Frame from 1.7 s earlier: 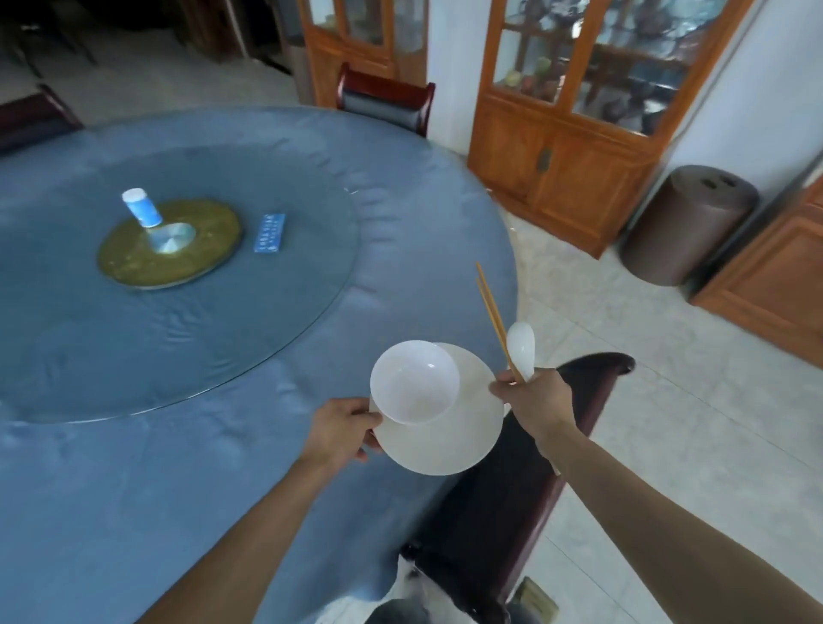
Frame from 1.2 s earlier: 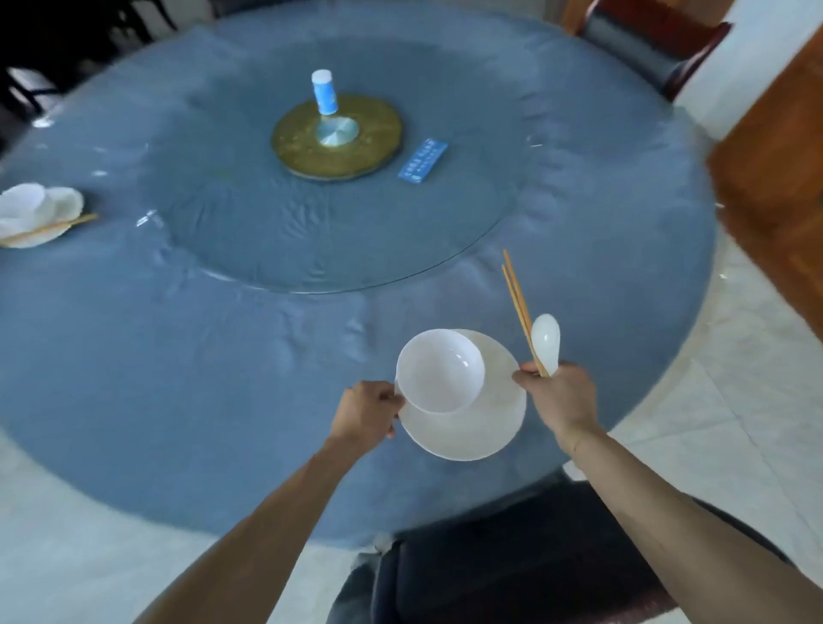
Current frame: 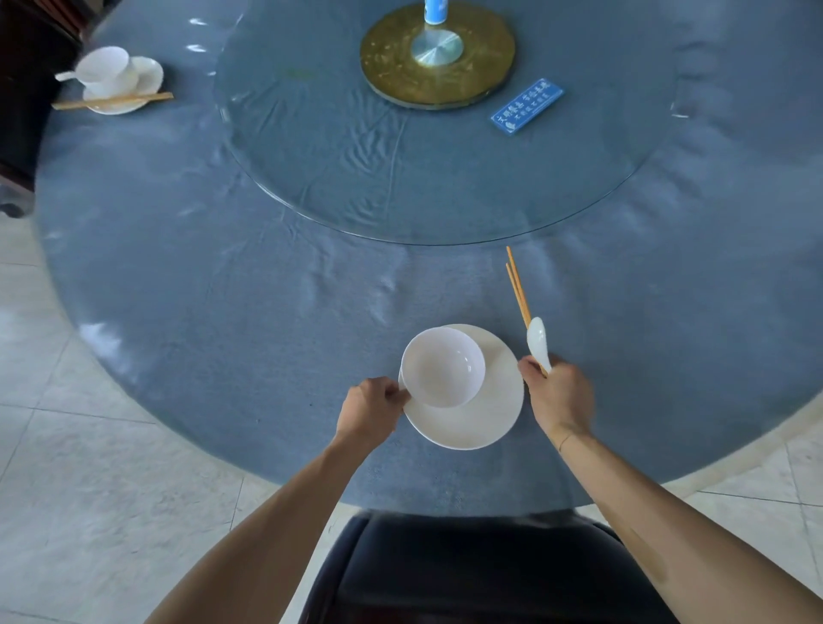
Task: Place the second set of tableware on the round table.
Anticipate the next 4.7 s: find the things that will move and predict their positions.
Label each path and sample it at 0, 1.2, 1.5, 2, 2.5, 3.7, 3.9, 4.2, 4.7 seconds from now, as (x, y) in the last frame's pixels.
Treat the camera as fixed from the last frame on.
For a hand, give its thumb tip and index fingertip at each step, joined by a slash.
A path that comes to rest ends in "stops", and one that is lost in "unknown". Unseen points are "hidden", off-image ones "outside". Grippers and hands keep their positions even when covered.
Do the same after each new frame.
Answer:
white ceramic spoon: (539, 346) (458, 409) (449, 390) (436, 382) (447, 377) stops
pair of wooden chopsticks: (531, 332) (526, 374) (505, 357) (476, 357) (538, 361) (497, 414) (498, 411) (496, 408) (495, 401)
left hand: (403, 391)/(397, 409) (468, 431)/(472, 444) (470, 410)/(479, 434) (457, 407)/(462, 420) (445, 422)/(450, 440) (502, 461)/(505, 475) (504, 460)/(500, 471) (501, 458)/(500, 470) (498, 453)/(502, 459)
right hand: (525, 360)/(523, 376) (507, 437)/(513, 440) (486, 407)/(485, 412) (464, 398)/(461, 406) (536, 396)/(516, 402) (502, 431)/(496, 451) (500, 429)/(502, 437) (498, 426)/(504, 429) (498, 414)/(502, 419)

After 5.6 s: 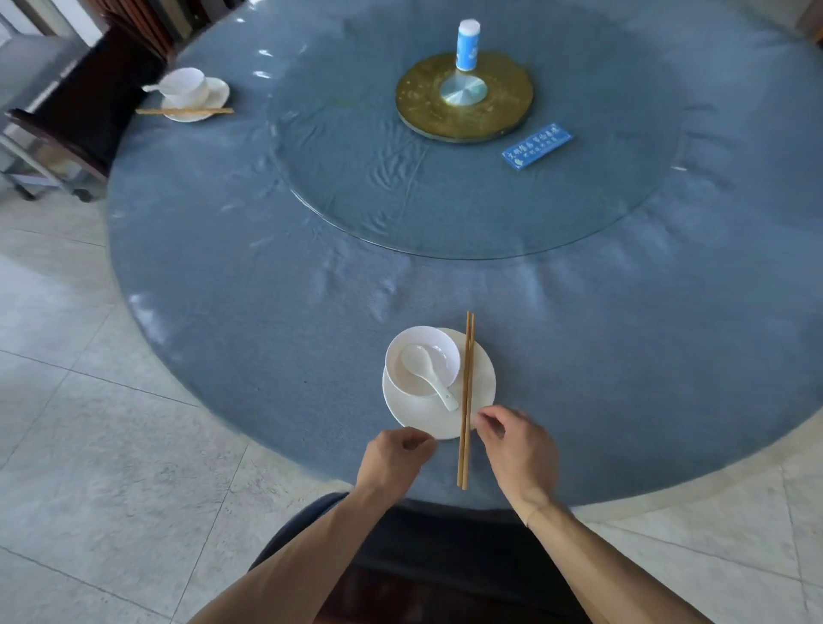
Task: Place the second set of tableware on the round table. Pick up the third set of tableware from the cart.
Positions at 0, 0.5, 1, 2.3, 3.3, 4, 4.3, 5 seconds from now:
left hand: (433, 439)/(436, 448) (307, 425)/(308, 423) (50, 475)/(57, 463) outside outside outside outside outside
right hand: (475, 414)/(478, 417) (366, 391)/(365, 382) (73, 450)/(91, 442) outside outside outside outside outside

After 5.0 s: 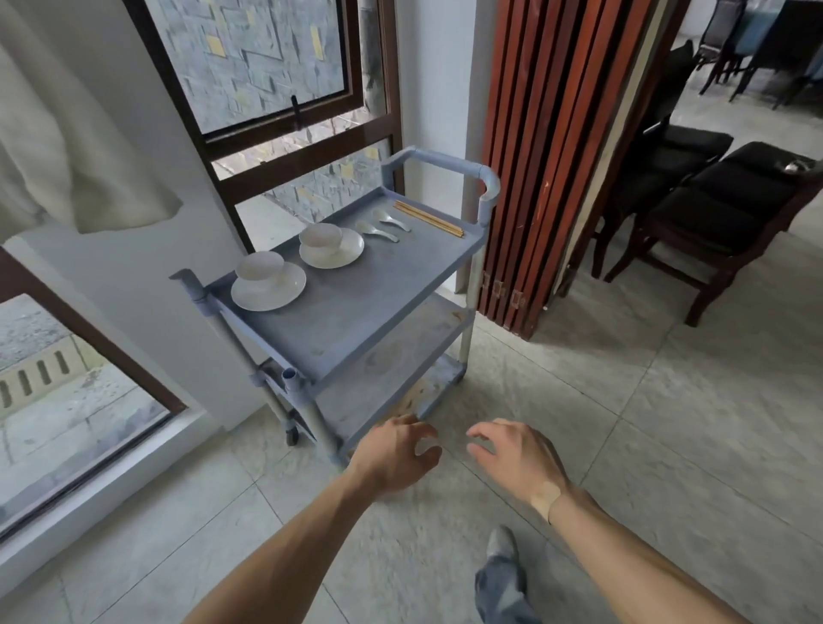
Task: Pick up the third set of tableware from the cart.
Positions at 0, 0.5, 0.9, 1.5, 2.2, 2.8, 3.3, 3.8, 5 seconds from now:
white plate with bowl: (329, 244) (329, 244) (329, 244) (329, 244) (329, 244) (330, 246) (342, 241) (346, 246) (355, 244)
white ceramic spoon: (391, 220) (391, 220) (391, 220) (391, 220) (391, 220) (391, 220) (391, 220) (383, 217) (419, 229)
left hand: (440, 446)/(438, 431) (440, 320)/(434, 318) (396, 296)/(389, 297) (301, 293)/(293, 300) (317, 274)/(314, 284) (322, 273)/(317, 271) (337, 265)/(323, 261) (340, 268)/(326, 263) (345, 261)/(332, 258)
right hand: (469, 441)/(467, 430) (469, 307)/(465, 302) (419, 276)/(415, 273) (330, 266)/(325, 265) (352, 244)/(356, 244) (362, 244)/(359, 241) (375, 242)/(369, 234) (378, 228)/(381, 225) (430, 222)/(430, 222)

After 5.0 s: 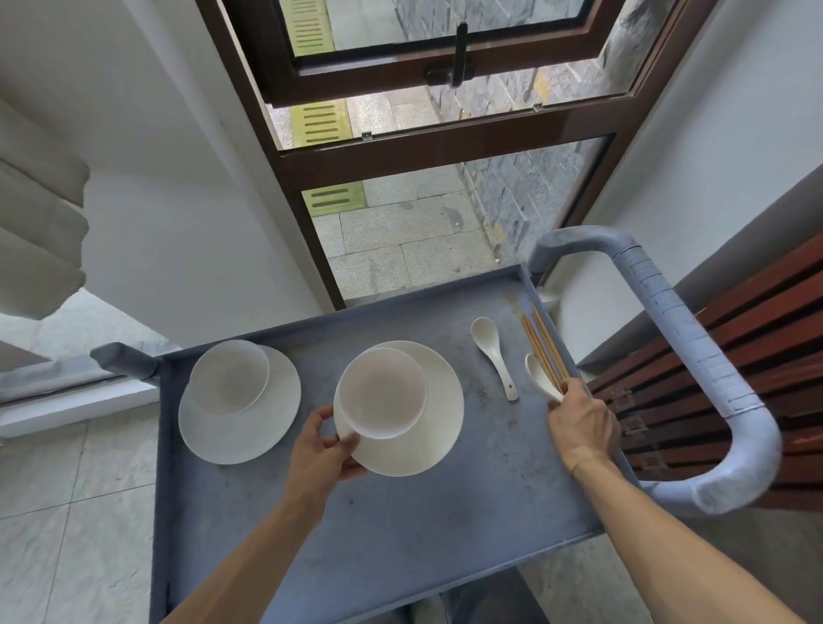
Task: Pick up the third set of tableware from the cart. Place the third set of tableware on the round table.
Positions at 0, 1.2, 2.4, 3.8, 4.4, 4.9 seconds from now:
white plate with bowl: (396, 405) (374, 413) outside hidden hidden hidden
white ceramic spoon: (543, 378) (530, 374) (250, 493) hidden hidden hidden
pair of wooden chopsticks: (559, 376) (549, 380) (257, 524) hidden hidden hidden
left hand: (359, 435)/(345, 412) (333, 443)/(321, 418) outside unknown
right hand: (564, 400)/(565, 392) (550, 399)/(552, 400) (248, 558)/(258, 568) unknown

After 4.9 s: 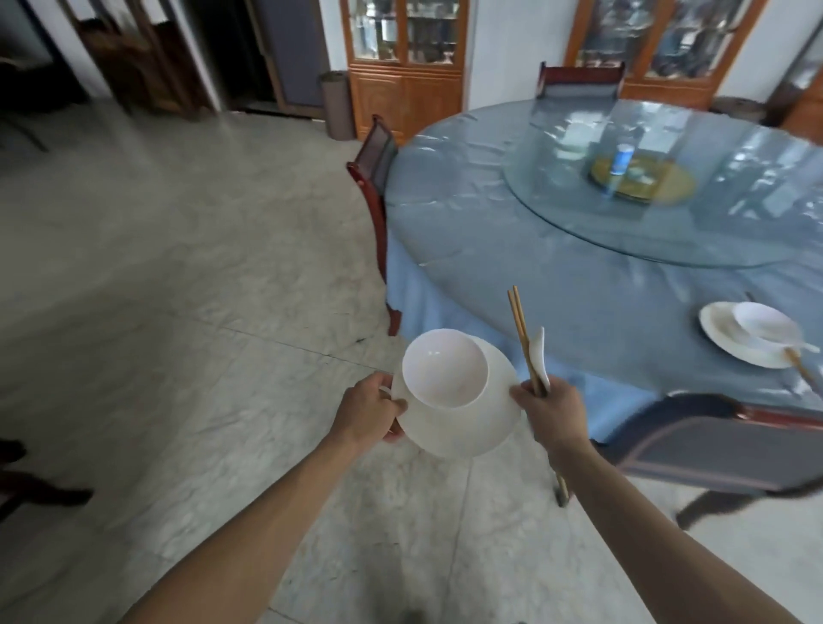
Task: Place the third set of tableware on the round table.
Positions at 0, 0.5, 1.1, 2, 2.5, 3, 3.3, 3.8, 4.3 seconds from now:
white plate with bowl: (455, 391) (391, 294) (348, 218) (276, 147) (291, 109) (323, 93) (353, 92) (408, 114) (442, 147)
white ceramic spoon: (539, 358) (448, 266) (390, 196) (319, 137) (328, 104) (361, 92) (388, 94) (433, 118) (457, 156)
pair of wooden chopsticks: (536, 386) (450, 283) (393, 206) (317, 145) (325, 110) (354, 95) (376, 95) (418, 117) (444, 153)
left hand: (394, 400)/(397, 388) (346, 315)/(348, 307) (317, 239)/(315, 235) (253, 160)/(253, 158) (271, 121)/(271, 120) (308, 100)/(311, 100) (339, 93)/(342, 94) (398, 110)/(403, 108) (437, 136)/(440, 135)
right hand: (511, 386)/(519, 398) (436, 291)/(444, 298) (384, 215)/(390, 213) (306, 145)/(310, 149) (317, 113)/(319, 115) (348, 97)/(348, 98) (371, 97)/(370, 99) (416, 117)/(413, 119) (442, 151)/(438, 154)

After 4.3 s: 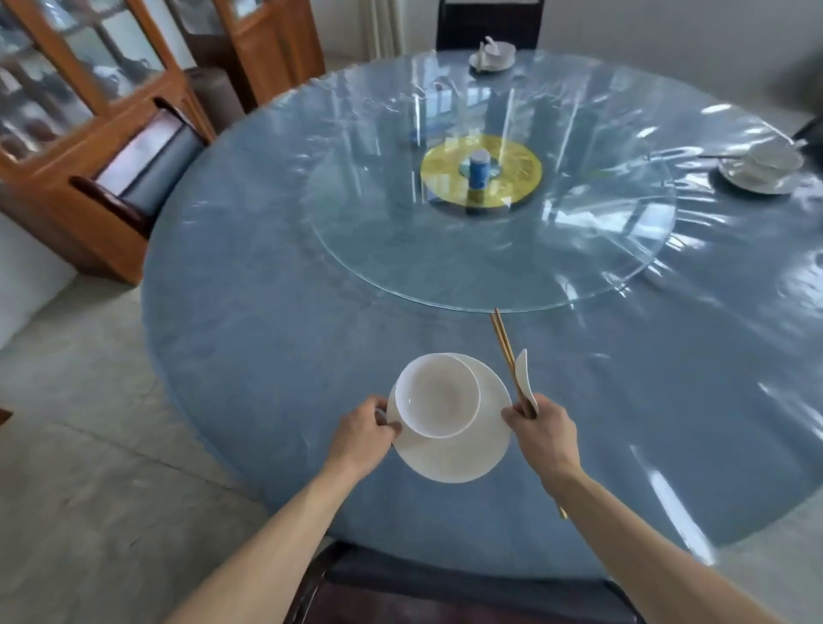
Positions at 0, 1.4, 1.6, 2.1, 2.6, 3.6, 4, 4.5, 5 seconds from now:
white plate with bowl: (449, 414) (458, 431) stops
white ceramic spoon: (523, 380) (538, 416) (513, 422) (459, 420) (451, 425) (460, 421) stops
pair of wooden chopsticks: (527, 408) (540, 426) (530, 422) (487, 417) (489, 422) (511, 481) (501, 468) (488, 455) (489, 452)
left hand: (395, 424)/(393, 414) (410, 425)/(396, 425) (416, 437)/(407, 443) (472, 442)/(469, 438) (459, 442)/(456, 449) (515, 525)/(502, 552) (515, 523)/(511, 533) (500, 504)/(487, 518) (481, 494)/(481, 517)
right hand: (511, 414)/(518, 425) (524, 429)/(534, 450) (537, 428)/(527, 452) (484, 434)/(482, 444) (481, 431)/(482, 442) (504, 475)/(496, 472) (498, 469)/(491, 471) (491, 488)/(485, 496) (486, 488)/(487, 491)

